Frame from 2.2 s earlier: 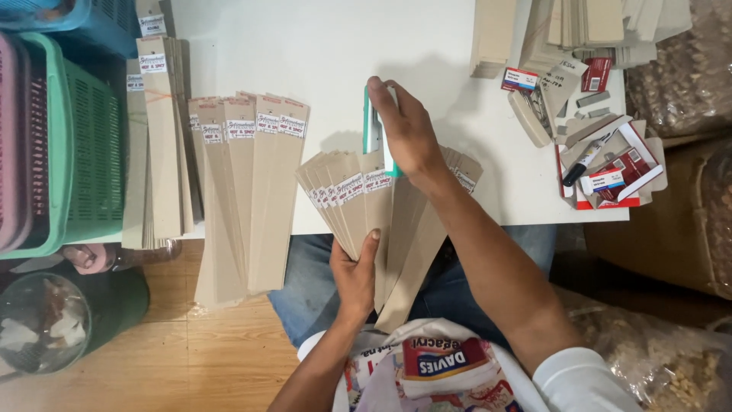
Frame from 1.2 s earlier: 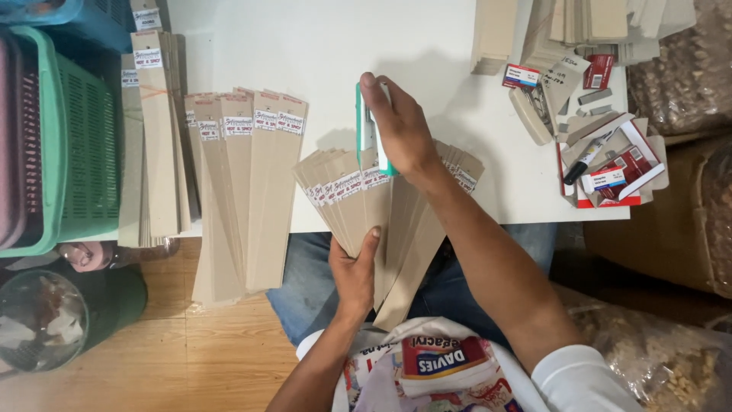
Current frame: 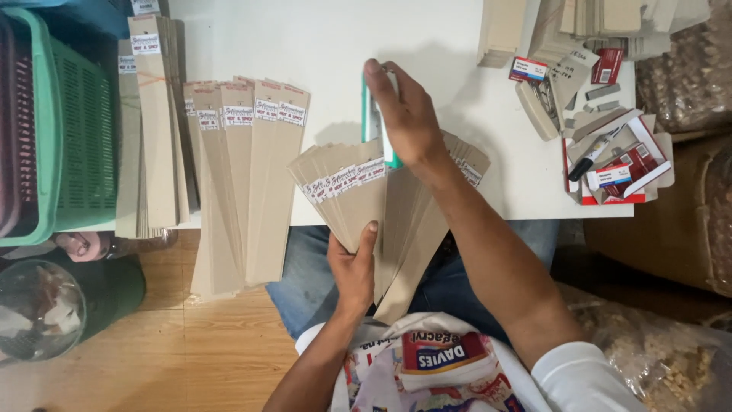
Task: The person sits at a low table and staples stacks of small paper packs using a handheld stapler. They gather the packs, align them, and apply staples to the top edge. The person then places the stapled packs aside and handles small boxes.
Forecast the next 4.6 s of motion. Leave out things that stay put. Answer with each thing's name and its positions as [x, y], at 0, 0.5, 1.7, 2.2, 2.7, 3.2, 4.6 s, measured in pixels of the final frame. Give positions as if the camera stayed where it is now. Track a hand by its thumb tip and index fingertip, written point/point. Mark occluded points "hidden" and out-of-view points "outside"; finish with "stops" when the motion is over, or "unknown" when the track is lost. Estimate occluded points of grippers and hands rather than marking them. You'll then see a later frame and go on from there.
left hand: [371, 226]/[357, 208] [365, 230]/[371, 225] [367, 228]/[370, 220] [365, 231]/[376, 217] [377, 227]/[367, 216] [371, 227]/[368, 215] [369, 226]/[372, 223]

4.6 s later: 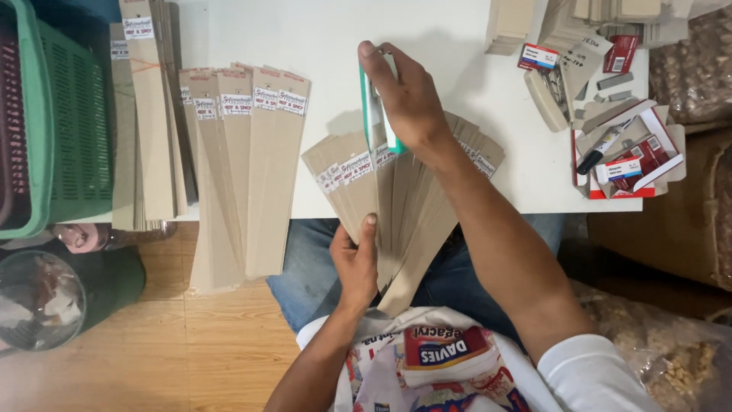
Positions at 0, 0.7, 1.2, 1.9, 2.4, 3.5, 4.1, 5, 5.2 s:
green and white stapler: [377, 105] [371, 107] [378, 101] [411, 73] [516, 198] [450, 226] [466, 194] stops
left hand: [370, 220]/[373, 218] [374, 224]/[377, 215] [370, 223]/[373, 215] [362, 208]/[347, 197] [348, 201]/[333, 202] [423, 222]/[435, 213] [413, 175]/[427, 188] [402, 184]/[401, 173] [401, 188]/[400, 178]
right hand: [367, 47]/[377, 85] [359, 48]/[386, 90] [372, 44]/[380, 81] [448, 24]/[432, 47] [510, 173]/[513, 175] [441, 251]/[460, 214] [531, 177]/[533, 167] [652, 81]/[648, 81] [617, 95]/[613, 92]

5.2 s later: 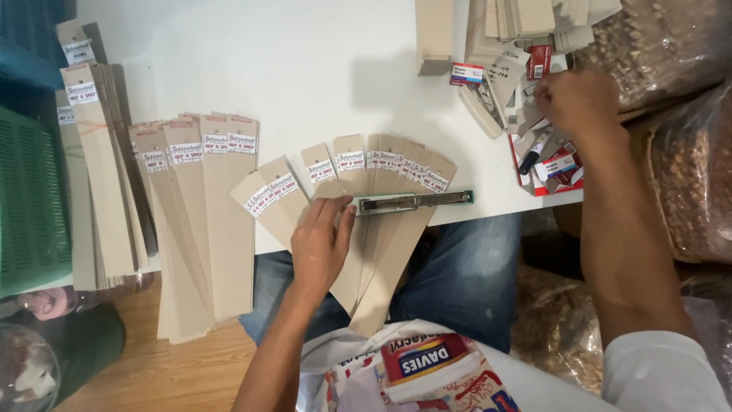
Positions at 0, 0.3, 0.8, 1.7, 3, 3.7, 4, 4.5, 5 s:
green and white stapler: [412, 201] [411, 202] [409, 203] [399, 202] [407, 259] [404, 256] [408, 258] stops
small strip of staples: hidden [513, 115] [478, 139] [333, 236] [379, 266] hidden hidden hidden hidden
left hand: [351, 209]/[350, 200] [350, 213]/[352, 204] [358, 221]/[362, 200] [344, 239]/[341, 221] [380, 272]/[384, 261] [379, 271]/[378, 264] [385, 271]/[387, 266] [388, 275]/[388, 272] [390, 274]/[390, 272]
right hand: [544, 96]/[540, 93] [515, 119]/[522, 109] [485, 151]/[480, 137] [390, 207]/[379, 202] [419, 270]/[409, 263] [418, 266]/[414, 263] [426, 263]/[412, 265] [431, 263]/[410, 269] [435, 265]/[412, 272]

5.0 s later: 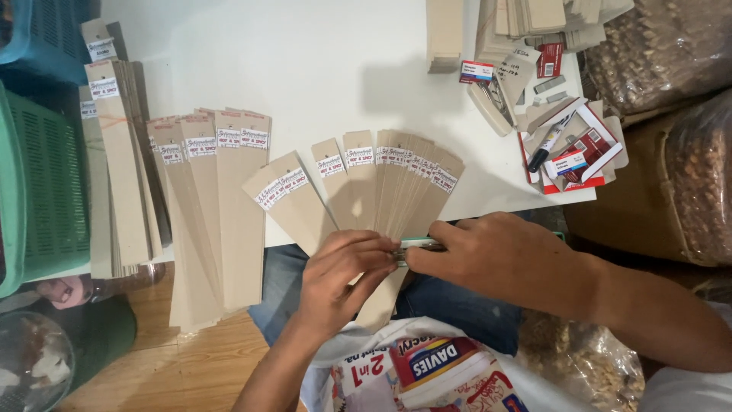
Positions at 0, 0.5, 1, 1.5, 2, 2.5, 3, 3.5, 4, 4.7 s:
green and white stapler: [421, 248] [416, 252] [414, 253] [410, 250] [393, 243] [406, 200] [378, 151] [314, 99] [299, 139] [290, 132]
bunch of labelled cardboard strips: [361, 215] [361, 215] [361, 215] [361, 215] [361, 215] [361, 215] [349, 223] [347, 221] [344, 222] [339, 222]
left hand: [398, 263]/[398, 261] [402, 263]/[405, 255] [399, 264]/[407, 255] [394, 262]/[390, 244] [364, 266]/[369, 253] [311, 252]/[273, 243] [328, 241]/[322, 240] [330, 238]/[332, 231] [334, 240]/[332, 231] [325, 236]/[314, 224]
right hand: [443, 257]/[420, 263] [422, 264]/[416, 260] [423, 266]/[423, 263] [420, 261]/[406, 261] [429, 269]/[424, 236] [409, 193]/[400, 187] [370, 134]/[369, 134] [300, 68]/[302, 79] [276, 95]/[306, 126] [272, 89]/[295, 120]

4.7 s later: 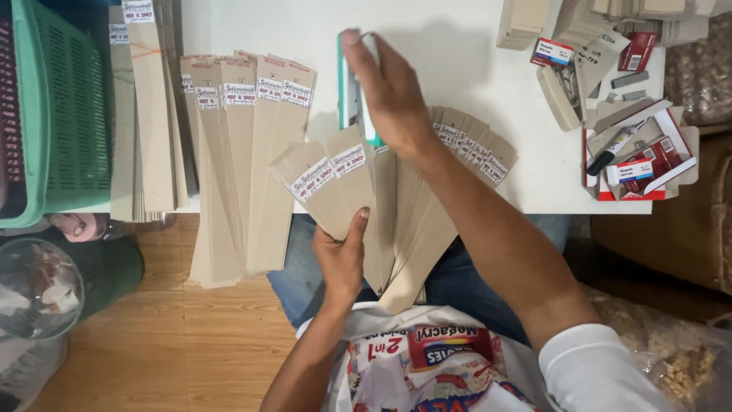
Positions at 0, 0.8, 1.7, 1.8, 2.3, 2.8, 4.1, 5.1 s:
green and white stapler: [358, 92] [341, 110] [336, 111] [341, 105] [330, 114] [324, 117] [290, 121] [480, 218]
left hand: [364, 211]/[352, 196] [364, 212]/[357, 204] [358, 221]/[364, 236] [347, 223]/[359, 240] [355, 218]/[361, 239] [360, 212]/[355, 205] [364, 206]/[365, 195] [367, 220]/[331, 192]
right hand: [352, 38]/[363, 79] [327, 59]/[332, 93] [314, 62]/[352, 97] [323, 56]/[340, 95] [310, 67]/[342, 105] [307, 66]/[341, 101] [270, 56]/[313, 97] [478, 197]/[468, 190]

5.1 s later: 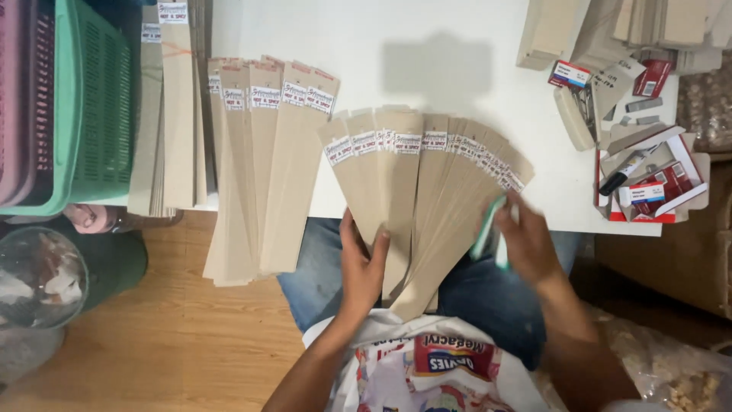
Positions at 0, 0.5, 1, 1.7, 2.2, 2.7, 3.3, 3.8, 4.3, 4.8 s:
green and white stapler: [494, 231] [454, 274] [453, 269] [455, 225] [502, 148] [512, 151] stops
bunch of labelled cardboard strips: [414, 201] [424, 204] [418, 196] [418, 159] [374, 149] [381, 154] outside outside outside outside
left hand: [384, 227]/[349, 198] [404, 238]/[382, 204] [382, 223]/[361, 205] [396, 240]/[380, 184] [355, 179]/[349, 152] [365, 177]/[378, 143] [342, 165]/[327, 140] stops
right hand: [494, 211]/[482, 204] [441, 251]/[446, 235] [445, 238]/[428, 233] [433, 235]/[444, 209] [474, 154]/[482, 126] [424, 138]/[406, 115] [367, 1]/[363, 10] outside outside outside

